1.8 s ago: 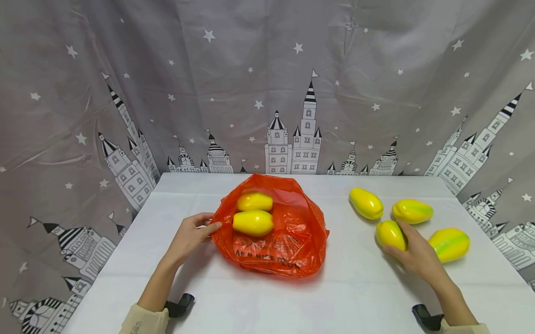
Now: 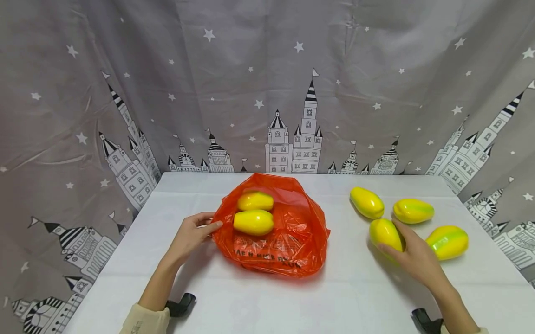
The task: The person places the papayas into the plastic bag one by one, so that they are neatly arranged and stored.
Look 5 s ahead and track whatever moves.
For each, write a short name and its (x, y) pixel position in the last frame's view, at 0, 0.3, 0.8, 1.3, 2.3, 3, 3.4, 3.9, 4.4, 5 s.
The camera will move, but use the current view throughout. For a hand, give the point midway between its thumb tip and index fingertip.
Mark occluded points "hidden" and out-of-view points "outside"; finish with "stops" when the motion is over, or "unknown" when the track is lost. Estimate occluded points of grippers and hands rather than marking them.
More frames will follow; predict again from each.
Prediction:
yellow-green papaya: (386, 238) (382, 240) (376, 242) (373, 243) (355, 242) (330, 243) (315, 239) (285, 239) (266, 238) (253, 240)
right hand: (374, 228) (370, 232) (365, 235) (362, 237) (342, 237) (315, 239) (300, 234) (270, 235) (254, 234) (242, 236)

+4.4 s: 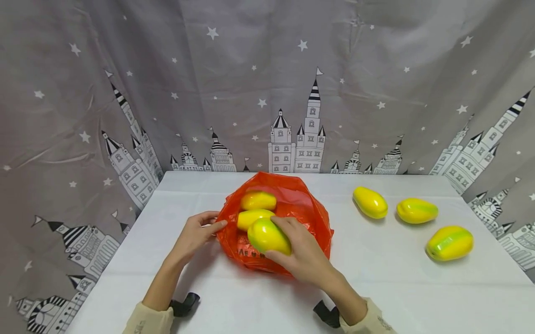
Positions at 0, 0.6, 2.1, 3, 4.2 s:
yellow-green papaya: (270, 238) (257, 239) (250, 243) stops
right hand: (257, 234) (245, 236) (240, 239) (240, 239) (264, 246)

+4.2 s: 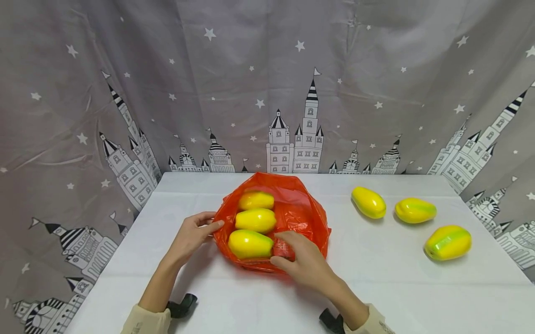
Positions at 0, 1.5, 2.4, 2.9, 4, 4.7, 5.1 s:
right hand: (262, 247) (314, 249) (344, 224) (351, 208) (351, 200) stops

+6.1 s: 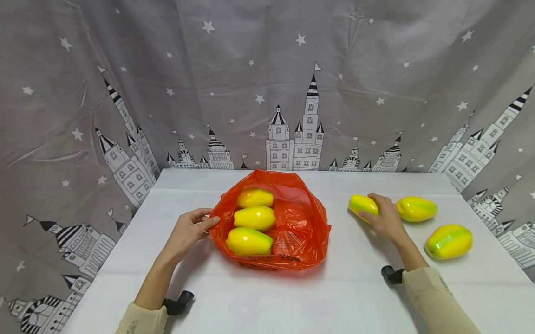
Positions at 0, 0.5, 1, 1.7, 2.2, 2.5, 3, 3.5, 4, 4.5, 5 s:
yellow-green papaya: (365, 208) (364, 210) (359, 212) (353, 218) (347, 215) (342, 215) (325, 213) (292, 207) (267, 201) (277, 200) (284, 201)
right hand: (353, 203) (353, 204) (348, 206) (341, 213) (335, 211) (330, 212) (315, 212) (280, 207) (256, 199) (263, 199) (271, 198)

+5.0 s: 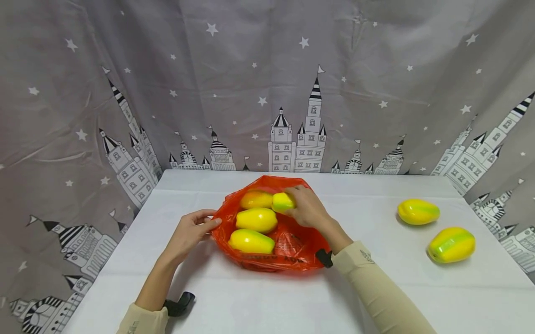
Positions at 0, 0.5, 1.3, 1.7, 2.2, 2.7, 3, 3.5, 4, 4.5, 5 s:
right hand: (273, 200) (277, 200) (274, 201) (274, 201) (272, 202) (276, 212) (285, 218) (304, 225) (318, 231) (339, 239) (365, 246)

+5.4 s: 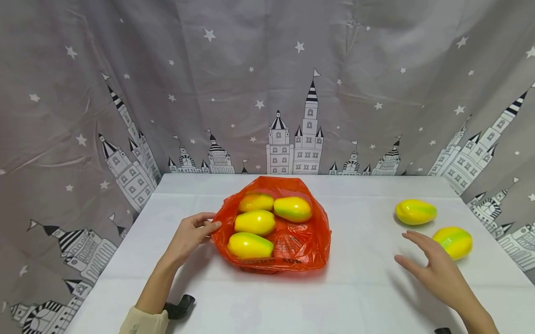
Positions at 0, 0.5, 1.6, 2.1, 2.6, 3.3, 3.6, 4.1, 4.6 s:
yellow-green papaya: (450, 244) (450, 244) (450, 247) (446, 246) (445, 250) (447, 251) (448, 251) (446, 252) (437, 255)
right hand: (388, 244) (418, 245) (434, 246) (431, 241) (433, 243) (435, 245) (435, 245) (433, 246) (424, 248)

